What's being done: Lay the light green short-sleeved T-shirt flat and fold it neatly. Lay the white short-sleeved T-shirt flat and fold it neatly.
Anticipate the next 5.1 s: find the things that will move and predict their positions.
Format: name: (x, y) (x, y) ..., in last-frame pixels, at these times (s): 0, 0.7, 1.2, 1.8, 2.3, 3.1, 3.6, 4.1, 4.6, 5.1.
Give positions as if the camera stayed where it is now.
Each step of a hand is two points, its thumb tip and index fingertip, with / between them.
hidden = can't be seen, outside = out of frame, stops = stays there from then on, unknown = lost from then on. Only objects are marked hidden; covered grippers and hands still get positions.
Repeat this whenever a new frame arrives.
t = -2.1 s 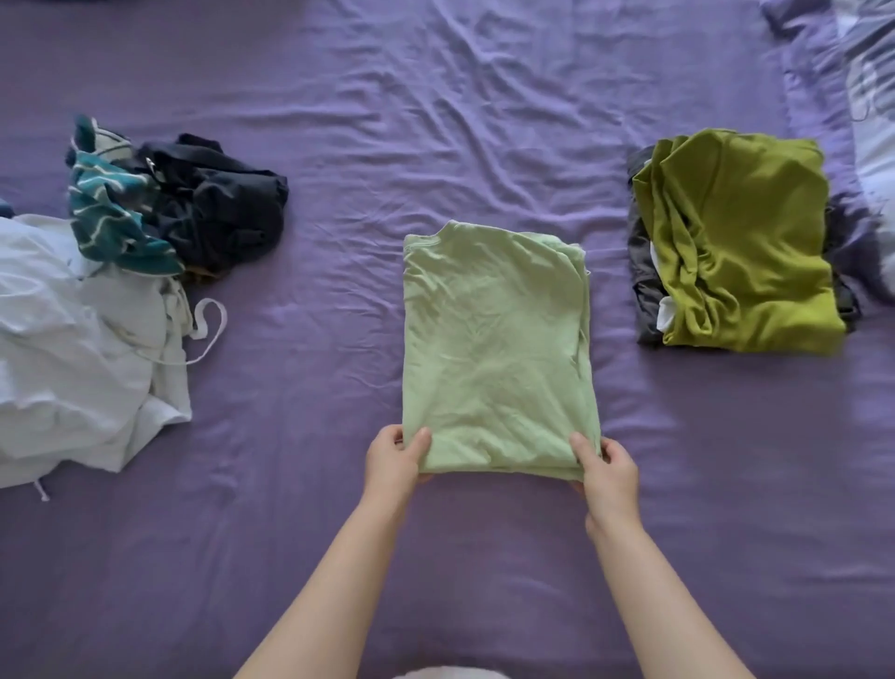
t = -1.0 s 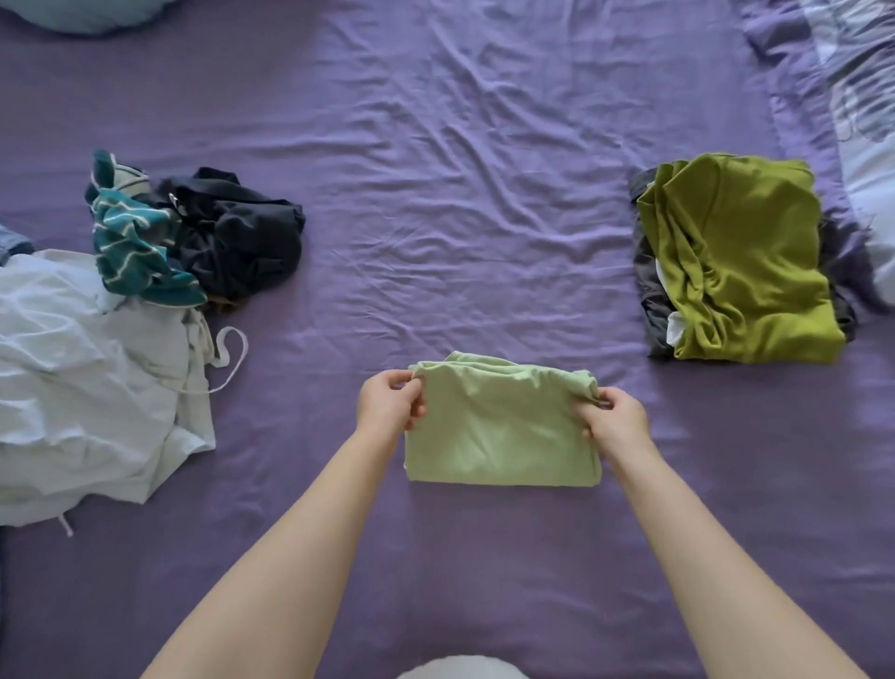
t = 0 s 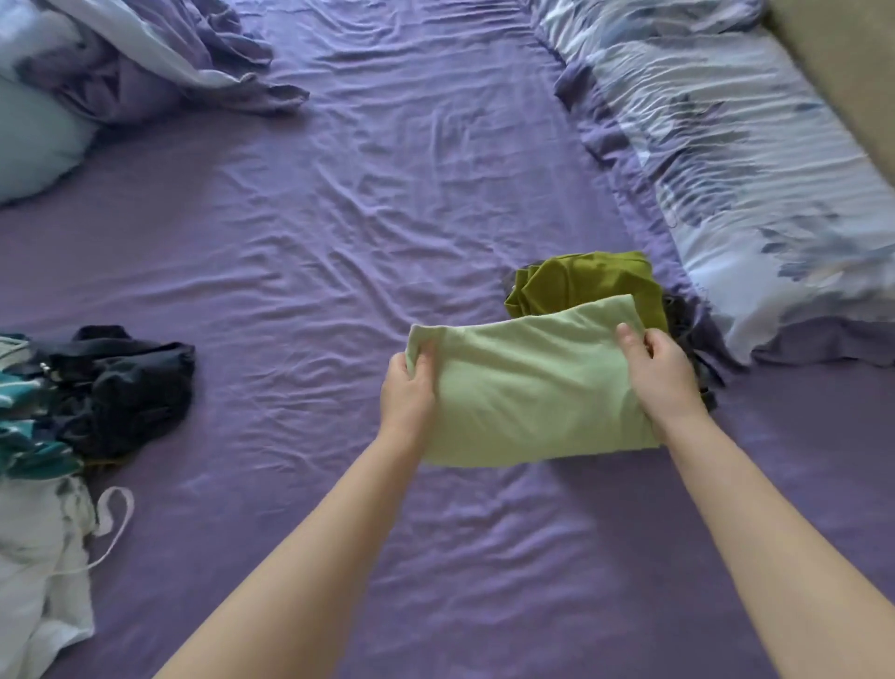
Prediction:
light green T-shirt: (531, 385) (624, 344) (598, 359) (589, 395) stops
left hand: (425, 343)/(429, 362) (586, 358)/(595, 316) (586, 376)/(566, 337) (319, 460)/(303, 423) outside outside unknown
right hand: (619, 325)/(634, 361) (651, 348)/(687, 296) (606, 360)/(619, 327) (402, 431)/(406, 388) (22, 578)/(32, 523) outside unknown

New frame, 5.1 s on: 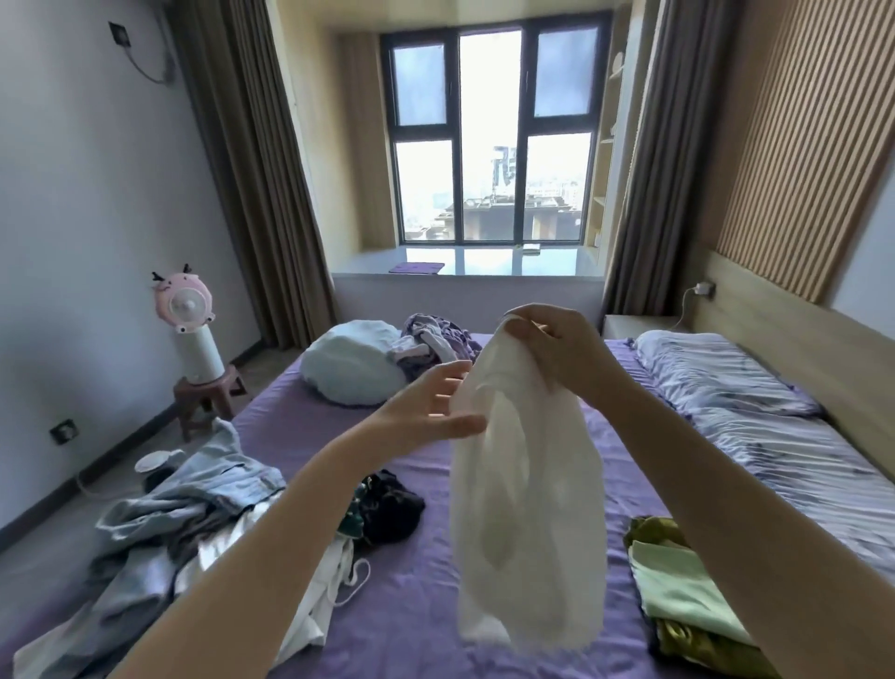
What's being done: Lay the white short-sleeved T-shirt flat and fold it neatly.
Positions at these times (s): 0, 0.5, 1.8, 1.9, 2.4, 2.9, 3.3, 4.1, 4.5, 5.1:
white T-shirt: (529, 497) (510, 494) (449, 464) (462, 467) (462, 577) (458, 561) (472, 589) (444, 671) (451, 627) (476, 614)
left hand: (481, 420)/(477, 367) (507, 370)/(509, 369) (441, 430)/(432, 426) (428, 453)/(416, 457) (396, 493)/(417, 487) (375, 427)/(363, 442) (376, 455)/(345, 474) (405, 589)/(403, 594) (417, 545)/(409, 550) (483, 549)/(490, 541)
right hand: (509, 317)/(496, 321) (542, 344)/(555, 354) (491, 315)/(485, 326) (514, 314)/(508, 318) (573, 412)/(577, 430) (597, 431)/(597, 444) (599, 474)/(598, 496) (524, 633)/(516, 633) (529, 572)/(531, 580) (544, 580)/(553, 575)

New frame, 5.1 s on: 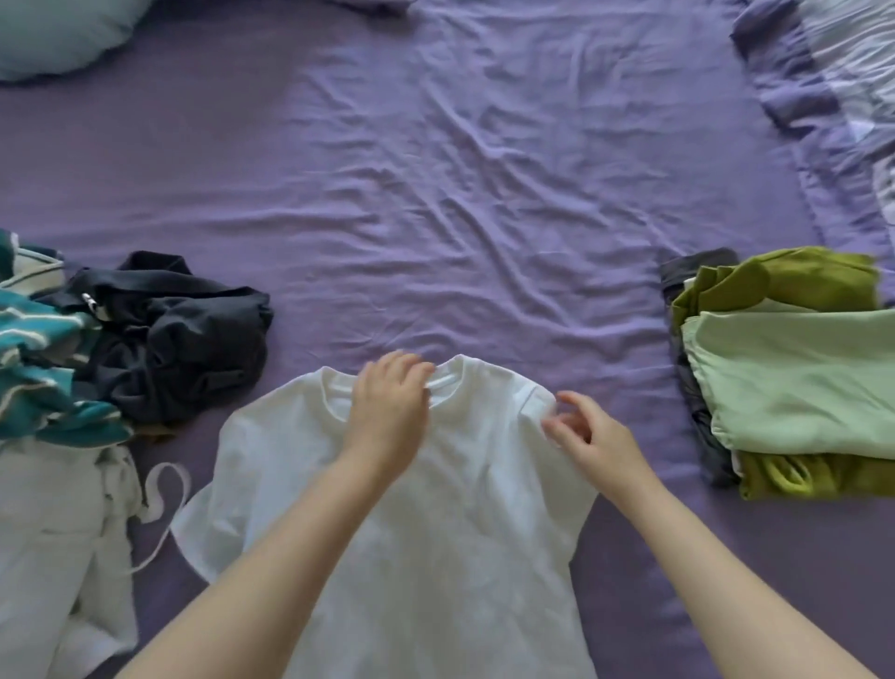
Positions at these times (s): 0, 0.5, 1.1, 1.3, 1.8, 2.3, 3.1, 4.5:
white T-shirt: (427, 553) (451, 556) (417, 558) (415, 568) (413, 565) (367, 592) (372, 587) (430, 612)
left hand: (416, 393)/(426, 370) (529, 373)/(515, 364) (510, 435)/(521, 395) (447, 476)/(458, 450) (225, 466)/(198, 422) (207, 529)/(203, 505) (192, 483)/(135, 429) outside/(297, 632)
right hand: (541, 424)/(551, 400) (589, 434)/(596, 434) (564, 453)/(564, 421) (531, 474)/(534, 436) (321, 461)/(306, 439) (261, 402)/(261, 394) (271, 456)/(270, 403) outside/(372, 653)

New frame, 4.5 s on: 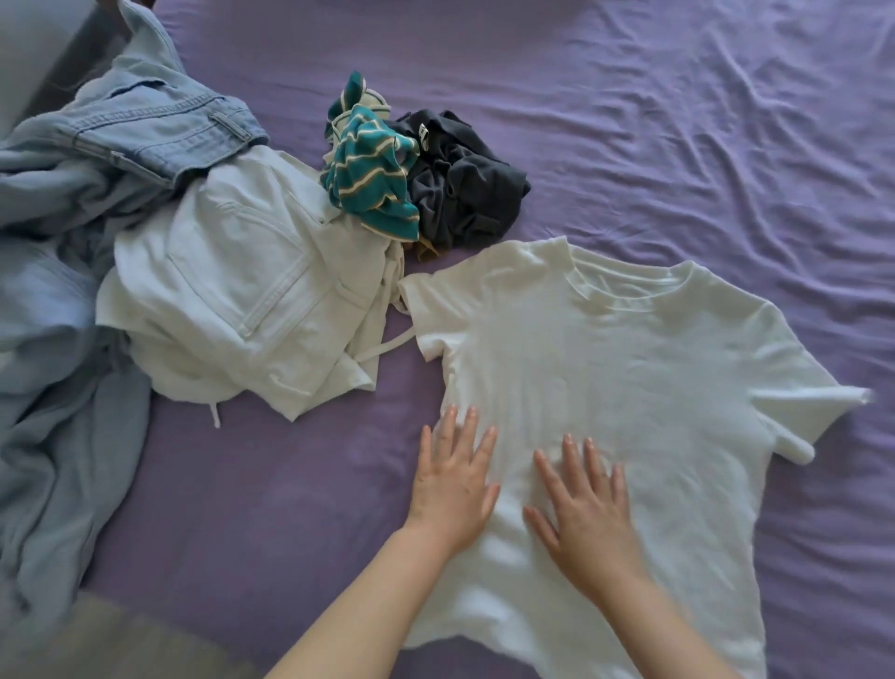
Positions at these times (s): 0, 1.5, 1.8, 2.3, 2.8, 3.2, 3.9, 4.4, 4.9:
white T-shirt: (608, 448) (597, 467) (581, 452) (571, 453) (565, 439) (556, 439) (556, 439) (562, 425) (600, 416)
left hand: (498, 483)/(490, 425) (401, 634)/(391, 574) outside/(569, 634) outside/(636, 656) outside (639, 623)/(641, 589) (677, 423)/(687, 370) (732, 421)/(756, 314) (728, 325)/(738, 279)
right hand: (530, 506)/(542, 466) outside/(539, 635) outside/(701, 656) outside outside (722, 674)/(706, 635) (735, 455)/(725, 408) (786, 399)/(873, 392) (772, 381)/(833, 315)

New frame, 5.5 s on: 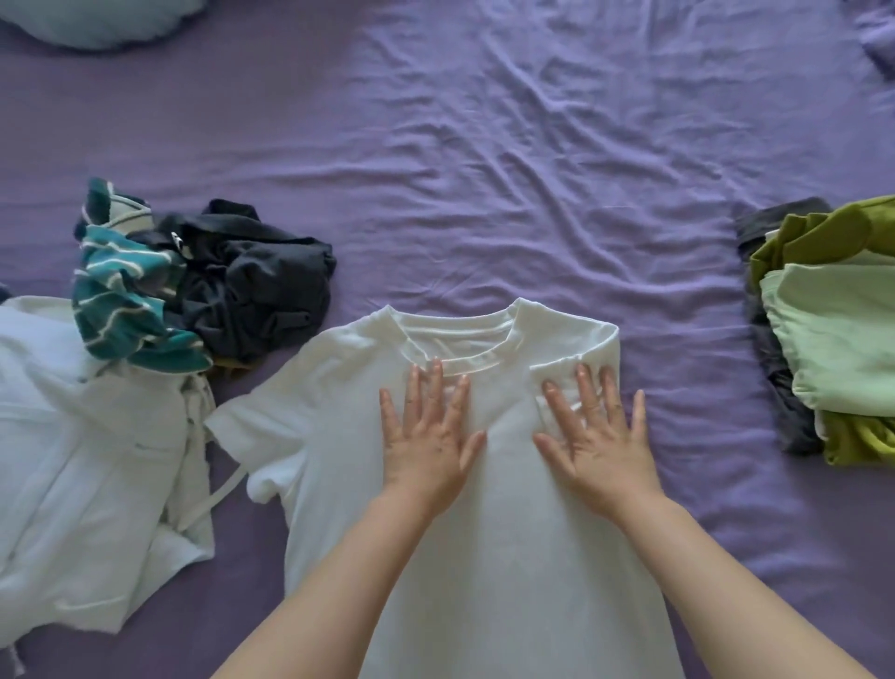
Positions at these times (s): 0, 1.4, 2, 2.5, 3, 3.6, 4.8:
white T-shirt: (468, 518) (459, 531) (476, 513) (485, 516) (483, 535) (483, 535) (475, 485)
left hand: (479, 429)/(459, 371) (303, 374)/(282, 404) (329, 449)/(333, 430) (339, 471)/(336, 403) (371, 490)/(362, 407) outside/(482, 660) outside/(429, 657)
right hand: (539, 431)/(554, 377) (364, 422)/(368, 377) (374, 440)/(375, 402) (380, 397)/(376, 368) (442, 585)/(429, 523) outside outside

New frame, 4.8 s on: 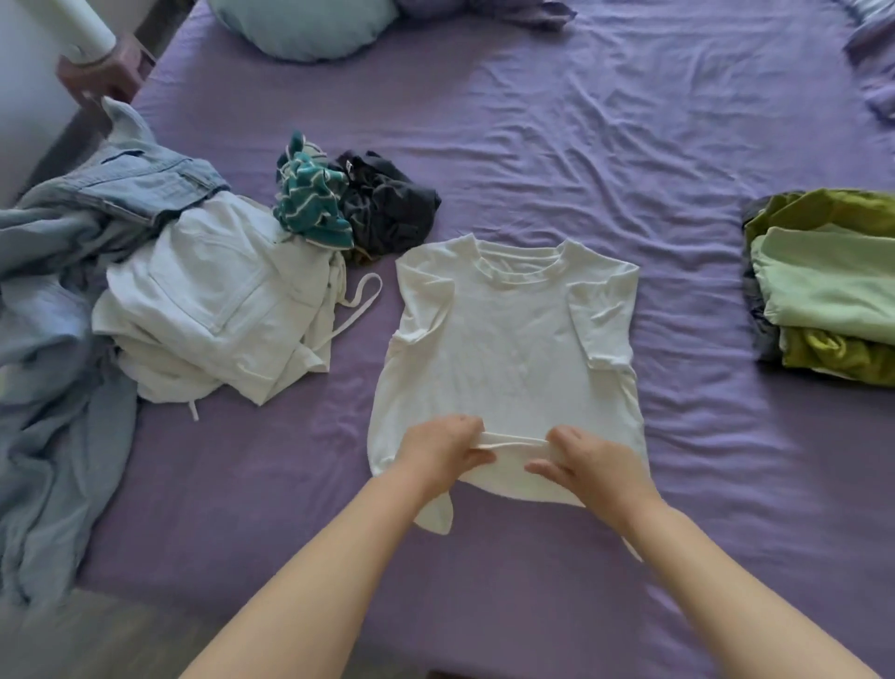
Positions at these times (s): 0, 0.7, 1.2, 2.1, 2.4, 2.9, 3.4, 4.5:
white T-shirt: (510, 378) (518, 372) (511, 371) (517, 358) (515, 361) (522, 351) (564, 333) (577, 356)
left hand: (492, 446)/(470, 435) (474, 319)/(470, 296) (471, 376)/(472, 360) (413, 260)/(400, 230) (424, 277)/(385, 256) (433, 259)/(435, 274) (519, 218)/(555, 237) (550, 312)/(536, 319)
right hand: (530, 455)/(560, 451) (575, 327)/(589, 324) (580, 322)/(581, 315) (635, 268)/(646, 242) (601, 274)/(611, 245) (491, 291)/(500, 256) (549, 284)/(546, 221) (619, 322)/(629, 341)

